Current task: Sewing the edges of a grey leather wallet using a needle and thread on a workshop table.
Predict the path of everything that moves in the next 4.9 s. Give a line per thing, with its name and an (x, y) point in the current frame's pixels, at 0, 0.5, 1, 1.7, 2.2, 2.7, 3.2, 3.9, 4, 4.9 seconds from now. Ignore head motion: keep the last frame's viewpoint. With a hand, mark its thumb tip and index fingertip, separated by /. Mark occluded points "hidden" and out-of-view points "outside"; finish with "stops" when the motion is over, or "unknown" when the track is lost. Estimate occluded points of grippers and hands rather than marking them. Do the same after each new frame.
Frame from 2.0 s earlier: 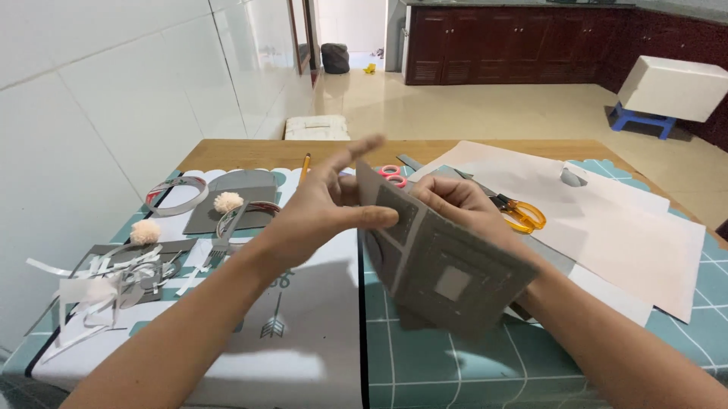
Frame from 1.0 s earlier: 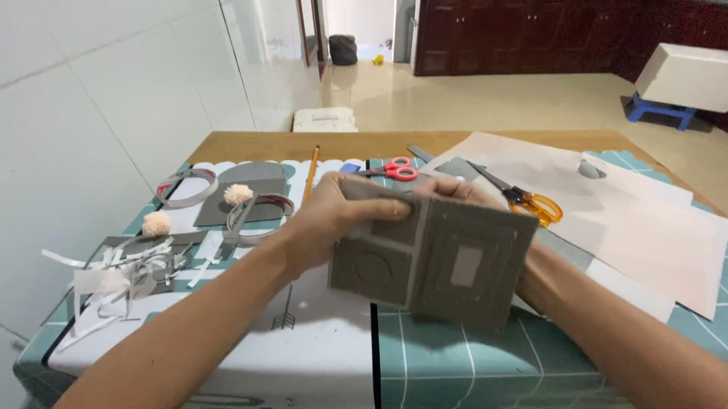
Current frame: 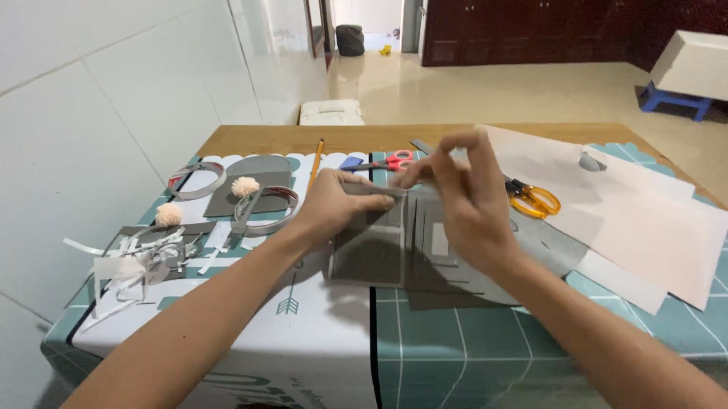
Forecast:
grey leather wallet: (406, 239) (368, 200) (372, 205) (406, 212) (405, 211) (407, 211) (406, 211) (406, 213) (406, 215) (405, 190)
sewing needle with white thread: (391, 192) (383, 212) (385, 214) (409, 170) (406, 171) (406, 173) (407, 173) (406, 174) (407, 176) (413, 173)
left hand: (393, 203)/(384, 200) (354, 175)/(353, 157) (359, 178)/(357, 161) (402, 181)/(392, 180) (402, 184)/(394, 182) (399, 182)/(388, 187) (408, 182)/(394, 189) (401, 183)/(396, 174) (399, 186)/(397, 173) (390, 186)/(397, 173)
right hand: (441, 153)/(436, 148) (395, 217)/(385, 219) (396, 214)/(379, 212) (417, 173)/(415, 171) (418, 178)/(407, 172) (417, 182)/(406, 175) (416, 182)/(406, 174) (419, 182)/(408, 176) (419, 182)/(408, 178) (417, 175)/(419, 196)

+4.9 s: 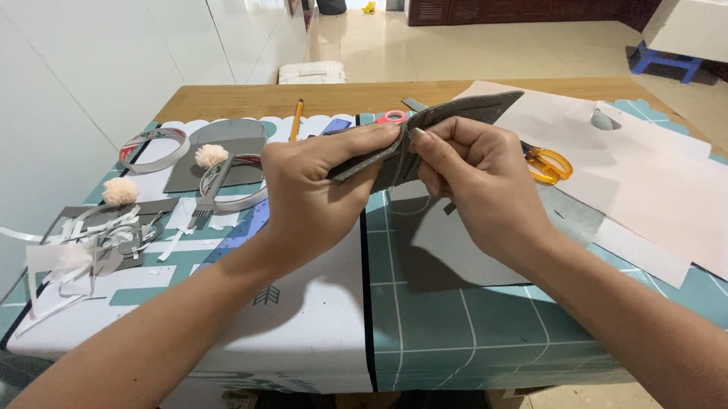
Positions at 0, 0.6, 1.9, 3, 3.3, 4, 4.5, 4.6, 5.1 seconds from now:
grey leather wallet: (404, 153) (397, 153) (374, 129) (403, 167) (410, 165) (371, 164) (390, 195) (394, 204) (386, 201)
sewing needle with white thread: (412, 132) (406, 129) (402, 115) (406, 145) (430, 125) (471, 105) (494, 94) (499, 92) (409, 139)
left hand: (385, 149)/(393, 131) (382, 142)/(396, 124) (350, 122)/(367, 103) (387, 150)/(395, 157) (392, 155)/(397, 164) (353, 131)/(361, 119) (375, 142)/(356, 143) (385, 147)/(362, 146) (381, 145)/(339, 155)
right hand: (418, 134)/(419, 160) (417, 128)/(417, 156) (426, 125)/(393, 129) (412, 143)/(415, 154) (436, 118)/(437, 139) (525, 75)/(544, 69) (514, 93)/(519, 83) (508, 76)/(509, 81) (421, 143)/(416, 145)

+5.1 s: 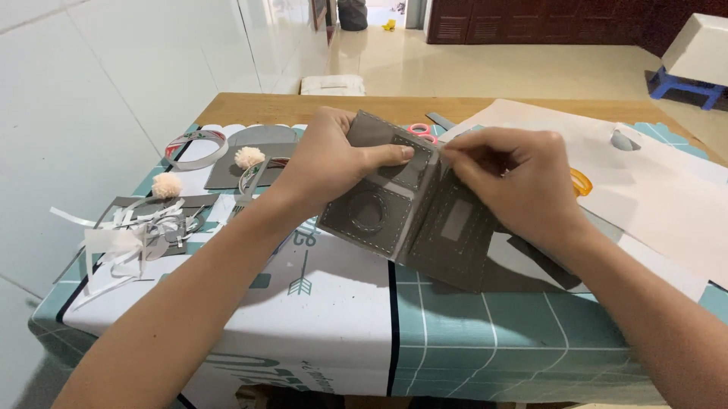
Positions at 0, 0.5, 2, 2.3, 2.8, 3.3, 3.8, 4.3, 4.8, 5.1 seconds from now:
grey leather wallet: (416, 204) (416, 207) (424, 224) (428, 222) (426, 209) (427, 217) (427, 216) (411, 211) (420, 211) (428, 212)
sewing needle with white thread: (439, 149) (437, 155) (429, 172) (428, 167) (435, 153) (430, 163) (437, 154) hidden hidden hidden
left hand: (414, 153)/(376, 160) (415, 155)/(383, 162) (420, 179)/(386, 192) (416, 171)/(388, 190) (415, 158)/(405, 166) (417, 163)/(410, 166) (421, 162)/(388, 177) (400, 162)/(358, 173) (426, 167)/(421, 128) (432, 152)/(400, 111)
right hand: (450, 153)/(445, 154) (448, 157)/(445, 163) (442, 177)/(438, 191) (439, 172)/(437, 183) (445, 150)/(443, 150) (445, 157)/(444, 168) (449, 152)/(454, 162) (500, 124)/(496, 127) (454, 135)/(455, 151) (472, 132)/(473, 149)

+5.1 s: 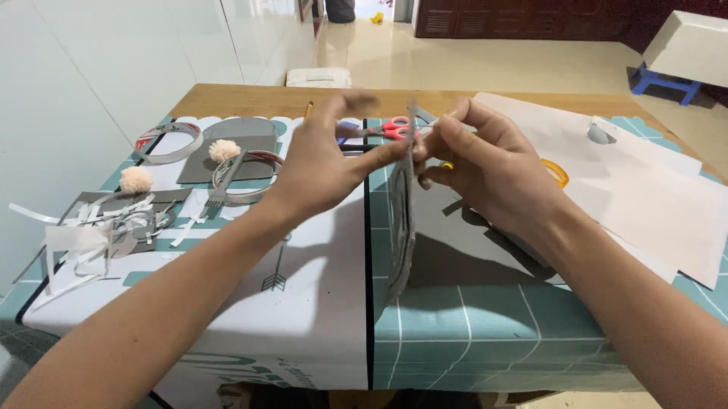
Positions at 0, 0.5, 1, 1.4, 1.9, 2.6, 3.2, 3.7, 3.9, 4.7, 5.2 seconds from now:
grey leather wallet: (404, 204) (371, 201) (368, 201) (368, 201) (369, 202) (369, 208) (368, 207) (367, 211) (367, 213) (369, 221) (432, 171)
sewing needle with white thread: hidden (411, 136) (406, 141) (407, 140) (407, 141) (407, 144) (407, 145) (404, 149) (403, 151) (398, 159) hidden
left hand: (407, 143)/(376, 101) (379, 150)/(414, 135) (384, 152)/(406, 125) (385, 151)/(410, 124) (384, 152)/(410, 122) (386, 156)/(412, 124) (387, 158)/(414, 127) (384, 159)/(411, 127) (385, 161)/(412, 130) (390, 169)/(417, 142) (380, 110)/(384, 64)
right hand: (447, 123)/(448, 140) (429, 131)/(434, 148) (427, 141)/(431, 155) (428, 141)/(433, 152) (432, 142)/(435, 155) (430, 144)/(432, 161) (429, 146)/(435, 160) (426, 151)/(430, 167) (424, 155)/(426, 168) (413, 155)/(425, 170) (452, 107)/(451, 127)

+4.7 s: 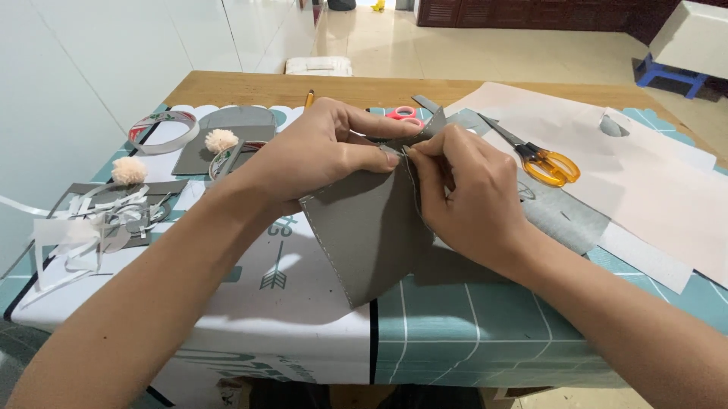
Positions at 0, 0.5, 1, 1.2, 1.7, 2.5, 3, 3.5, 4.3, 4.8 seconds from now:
grey leather wallet: (373, 216) (440, 164) (425, 184) (423, 191) (421, 193) (422, 200) (418, 207) (399, 207) (418, 209) (406, 196)
left hand: (396, 162)/(425, 133) (386, 98)/(391, 49) (418, 138)/(388, 29) (416, 144)/(414, 122) (411, 144)/(417, 124) (411, 150)/(410, 150) (422, 169)/(403, 163) (381, 162)/(343, 159) (404, 170)/(391, 162) (394, 157)/(374, 162)
right hand: (421, 147)/(433, 163) (462, 96)/(461, 118) (435, 132)/(419, 140) (430, 143)/(417, 140) (430, 137)/(408, 134) (426, 146)/(429, 158) (416, 135)/(398, 150) (439, 117)/(438, 114) (419, 140)/(421, 147) (515, 81)/(511, 84)

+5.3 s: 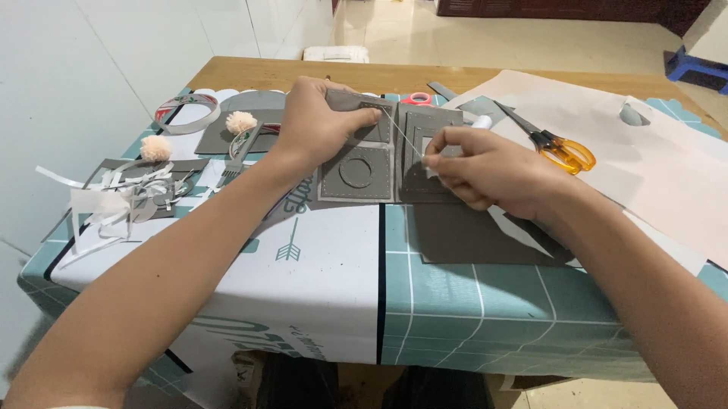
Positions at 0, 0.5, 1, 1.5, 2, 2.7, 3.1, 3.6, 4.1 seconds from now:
grey leather wallet: (395, 152) (396, 159) (409, 159) (415, 162) stops
sewing needle with white thread: (419, 155) (409, 175) (474, 93) (429, 115) (429, 122) stops
left hand: (377, 116)/(371, 116) (375, 122)/(371, 115) (389, 115)/(351, 129) (406, 116)/(368, 133) (403, 125)/(396, 119) (411, 123)/(403, 118) (411, 120)/(404, 116) (416, 121)/(407, 111) (416, 120)/(409, 109)
right hand: (434, 159)/(423, 167) (428, 183)/(419, 195) (473, 100)/(484, 91) (430, 117)/(428, 140) (436, 127)/(421, 140) stops

